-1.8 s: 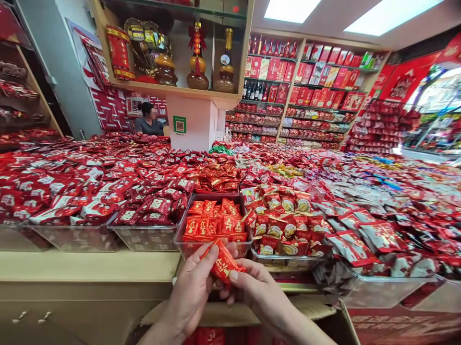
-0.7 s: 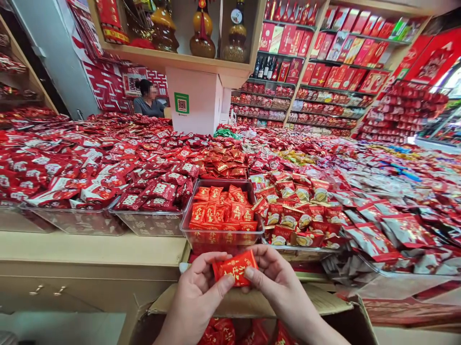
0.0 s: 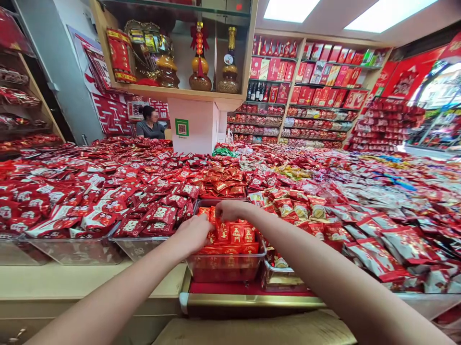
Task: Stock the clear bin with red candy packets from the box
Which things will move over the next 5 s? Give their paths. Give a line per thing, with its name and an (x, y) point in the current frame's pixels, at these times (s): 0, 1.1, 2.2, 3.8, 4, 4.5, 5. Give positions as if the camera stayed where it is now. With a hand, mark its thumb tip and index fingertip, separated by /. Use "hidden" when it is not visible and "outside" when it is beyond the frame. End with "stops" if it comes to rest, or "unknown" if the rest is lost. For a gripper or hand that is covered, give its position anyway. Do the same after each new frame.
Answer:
left hand: (210, 241)/(211, 235) (231, 235)/(229, 229) (240, 238)/(239, 234) unknown
right hand: (219, 224)/(220, 222) (229, 232)/(234, 230) (267, 232)/(267, 231) unknown

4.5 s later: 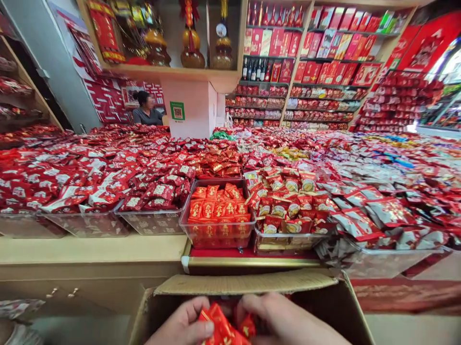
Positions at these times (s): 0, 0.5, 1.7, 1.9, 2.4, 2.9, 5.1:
red candy packet with gold lettering: (246, 327) (246, 295) (238, 272) (229, 204) (224, 197) (221, 194) hidden
bunch of red candy packets: hidden hidden (224, 295) (225, 292) (221, 287) (220, 286) hidden
right hand: outside/(241, 332) (248, 301)/(246, 285) (250, 273)/(258, 276) (236, 208)/(239, 206) unknown

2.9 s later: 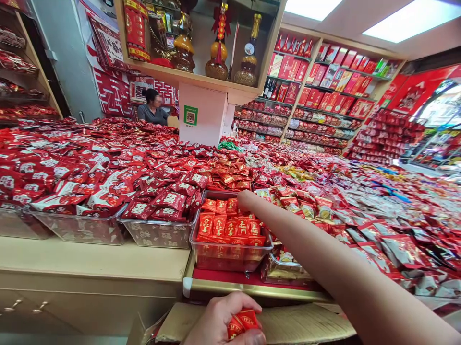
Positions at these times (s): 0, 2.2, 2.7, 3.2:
bunch of red candy packets: (243, 324) hidden hidden (240, 307)
right hand: (234, 204)/(235, 201) (231, 208)/(235, 206) (232, 212)/(236, 211) (238, 205)/(239, 203)

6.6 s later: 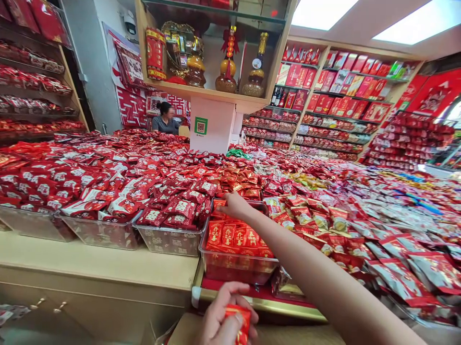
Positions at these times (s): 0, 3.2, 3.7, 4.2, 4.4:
red candy packet with gold lettering: hidden hidden outside (285, 293) (266, 297)
red candy packet with gold lettering: hidden hidden (268, 301) (261, 267) (239, 267)
left hand: (248, 303)/(249, 291) (236, 291)/(237, 284) (297, 334)/(276, 276) (283, 283)/(278, 275) (256, 272)/(254, 272)

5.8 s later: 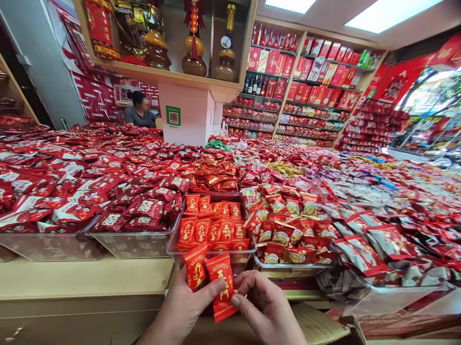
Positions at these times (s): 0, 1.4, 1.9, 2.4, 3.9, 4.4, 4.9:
red candy packet with gold lettering: (222, 286) (234, 207) (233, 198) (231, 187) hidden hidden hidden
red candy packet with gold lettering: (197, 267) (196, 266) hidden hidden (202, 264) (218, 231) hidden
left hand: (225, 277)/(220, 262) (207, 262)/(196, 247) unknown
right hand: (233, 299)/(241, 301) (228, 198)/(230, 195) (228, 215)/(230, 211) (229, 181)/(228, 182) unknown

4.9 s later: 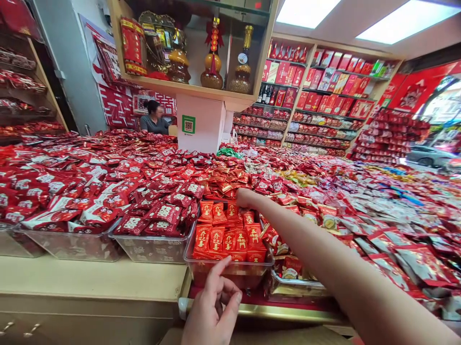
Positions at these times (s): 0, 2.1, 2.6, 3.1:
red candy packet with gold lettering: hidden hidden (278, 275) (282, 284)
red candy packet with gold lettering: hidden hidden (307, 329) (251, 306)
left hand: (236, 290)/(229, 259) (251, 301)/(253, 294) (293, 296)/(261, 240) (270, 308)/(265, 272)

